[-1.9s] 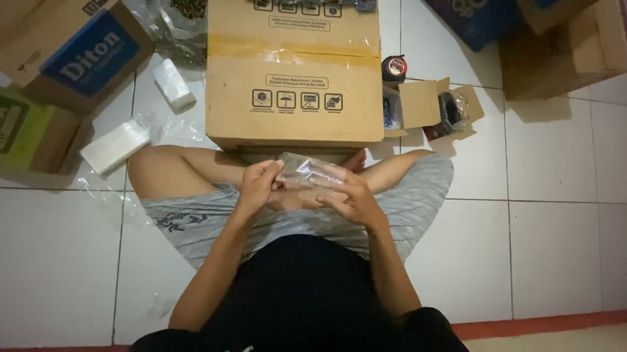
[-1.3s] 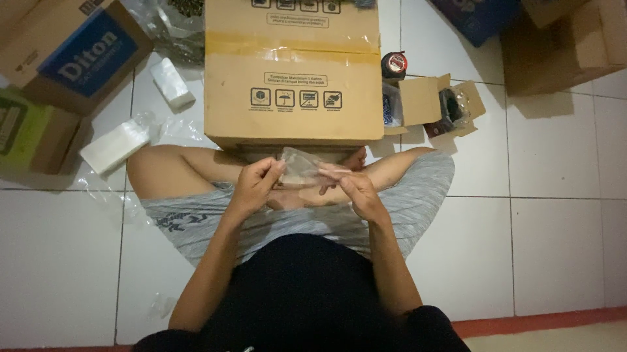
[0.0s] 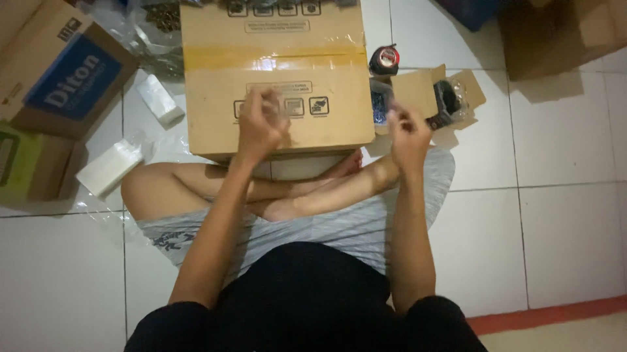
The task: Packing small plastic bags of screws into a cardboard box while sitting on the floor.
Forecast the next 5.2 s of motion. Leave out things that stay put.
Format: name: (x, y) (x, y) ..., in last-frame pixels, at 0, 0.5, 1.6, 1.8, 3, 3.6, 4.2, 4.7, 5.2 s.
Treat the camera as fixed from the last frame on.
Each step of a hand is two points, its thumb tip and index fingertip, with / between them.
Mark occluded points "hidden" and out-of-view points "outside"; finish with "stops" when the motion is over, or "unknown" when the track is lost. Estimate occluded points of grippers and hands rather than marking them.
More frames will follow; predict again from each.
small clear plastic bag: (273, 106) (263, 90) (265, 89) (265, 89) (300, 98) (290, 98) (282, 97) stops
left hand: (284, 118)/(278, 94) (275, 100)/(261, 76) (275, 101)/(262, 75) (274, 99)/(261, 74) (303, 106)/(297, 82) (282, 92)/(287, 70) (267, 78)/(282, 72) (251, 71)/(275, 67) (251, 71)/(282, 73)
right hand: (389, 115)/(393, 104) (367, 109)/(369, 111) (373, 100)/(374, 106) (381, 104)/(384, 100) (306, 106)/(328, 77) (323, 83)/(320, 88) (386, 114)/(386, 114) (371, 100)/(369, 110) (343, 76)/(352, 61)

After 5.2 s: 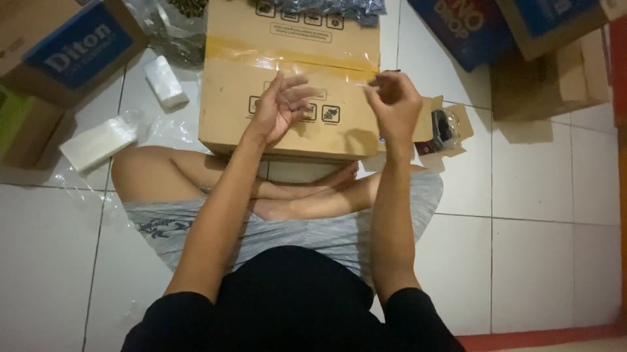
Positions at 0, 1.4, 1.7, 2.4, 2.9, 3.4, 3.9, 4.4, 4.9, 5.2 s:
small silver screw: hidden hidden hidden hidden hidden hidden hidden (357, 84) (312, 85) hidden
left hand: (276, 71)/(303, 78) (289, 81)/(305, 81) (285, 77)/(302, 74) (286, 78)/(306, 81) (273, 75)/(293, 77) (267, 74)/(287, 75) (272, 77)/(291, 78) (275, 75)/(293, 77) (278, 77)/(295, 77) (284, 81)/(297, 79)
right hand: (364, 89)/(376, 77) (329, 86)/(328, 90) (336, 86)/(334, 88) (326, 89)/(318, 94) (381, 123)/(377, 122) (367, 121)/(372, 130) (371, 124)/(371, 132) (361, 83)/(366, 79) (318, 91)/(315, 85) (323, 76)/(324, 76)

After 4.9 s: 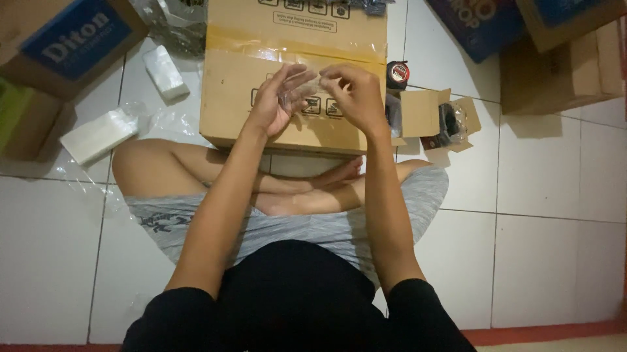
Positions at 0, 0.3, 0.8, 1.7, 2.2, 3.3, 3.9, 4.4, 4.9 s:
small clear plastic bag: (299, 91) (305, 89) (291, 79) (296, 86) (305, 89) (302, 82) (305, 81) (271, 72) (310, 62)
left hand: (283, 68)/(301, 68) (289, 72)/(303, 69) (276, 69)/(285, 60) (282, 72)/(293, 67) (287, 73)/(297, 69) (284, 70)/(294, 62) (290, 74)/(297, 65) (255, 66)/(263, 54) (300, 57)/(304, 44)
right hand: (325, 84)/(323, 77) (332, 68)/(332, 67) (399, 95)/(398, 84) (387, 109)/(391, 105) (346, 74)/(349, 69) (337, 64)/(339, 54) (329, 69)/(327, 65) (374, 128)/(376, 122) (370, 113)/(373, 116)

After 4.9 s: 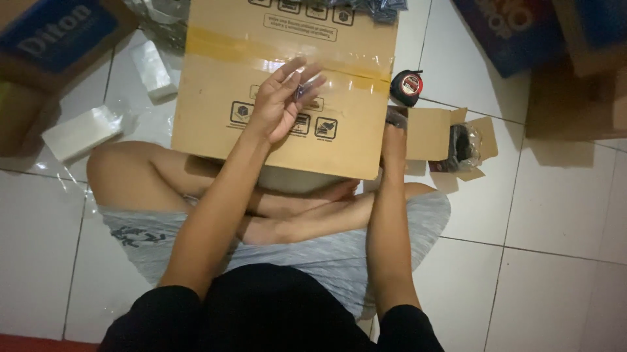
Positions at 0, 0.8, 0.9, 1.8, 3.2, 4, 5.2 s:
small clear plastic bag: (307, 82) (325, 90) (322, 92) (300, 76) (336, 61) (344, 66) (325, 52)
left hand: (295, 77)/(302, 62) (308, 78)/(314, 66) (309, 81)/(313, 66) (287, 71)/(295, 57) (327, 55)/(334, 38) (336, 60)/(348, 46) (315, 47)/(326, 33)
right hand: (376, 129)/(380, 131) (361, 77)/(364, 68) (349, 86)/(350, 74) (350, 80)/(356, 54) (429, 88)/(430, 81) (375, 53)/(373, 56) (393, 134)/(395, 134)

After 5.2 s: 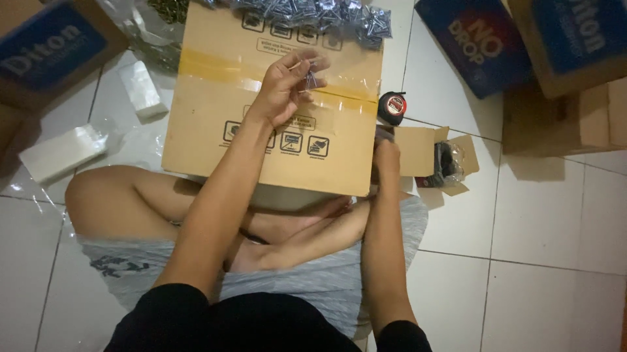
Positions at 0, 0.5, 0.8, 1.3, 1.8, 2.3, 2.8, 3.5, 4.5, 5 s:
small clear plastic bag: (315, 70) (330, 76) (331, 75) (334, 77) (333, 79) (331, 82) (330, 82) (306, 62) (307, 64) (326, 83)
left hand: (305, 66)/(315, 52) (317, 75)/(329, 55) (323, 87)/(330, 54) (325, 94)/(331, 54) (323, 94)/(331, 56) (324, 80)/(331, 60) (321, 79)/(332, 58) (294, 56)/(302, 40) (296, 59)/(303, 44) (313, 76)/(323, 63)
right hand: (377, 147)/(379, 146) (370, 144)/(375, 148) (372, 147)/(376, 146) (373, 145)/(379, 146) (372, 146)/(377, 143) (414, 102)/(415, 93) (373, 74)/(362, 66) (405, 91)/(402, 83) (375, 151)/(376, 145) (377, 76)/(383, 66)

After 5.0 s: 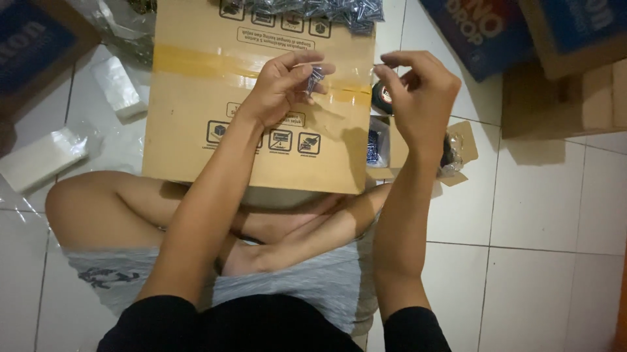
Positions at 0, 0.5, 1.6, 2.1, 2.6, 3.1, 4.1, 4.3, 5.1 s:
small clear plastic bag: (322, 78) (324, 81) (272, 21) (284, 30) (319, 72) (325, 76) (265, 15) (271, 10) (295, 27)
left hand: (309, 72)/(319, 57) (313, 71)/(321, 59) (255, 34)/(259, 13) (268, 40)/(271, 20) (308, 61)/(315, 47) (315, 66)/(322, 51) (254, 27)/(258, 22) (258, 23)/(260, 20) (278, 31)/(277, 28)
right hand: (378, 71)/(386, 60) (355, 69)/(356, 71) (357, 135)/(361, 138) (364, 133)/(362, 135) (395, 77)/(410, 70) (350, 73)/(353, 76) (370, 143)/(372, 140) (363, 137)/(359, 137) (361, 135)/(364, 136)

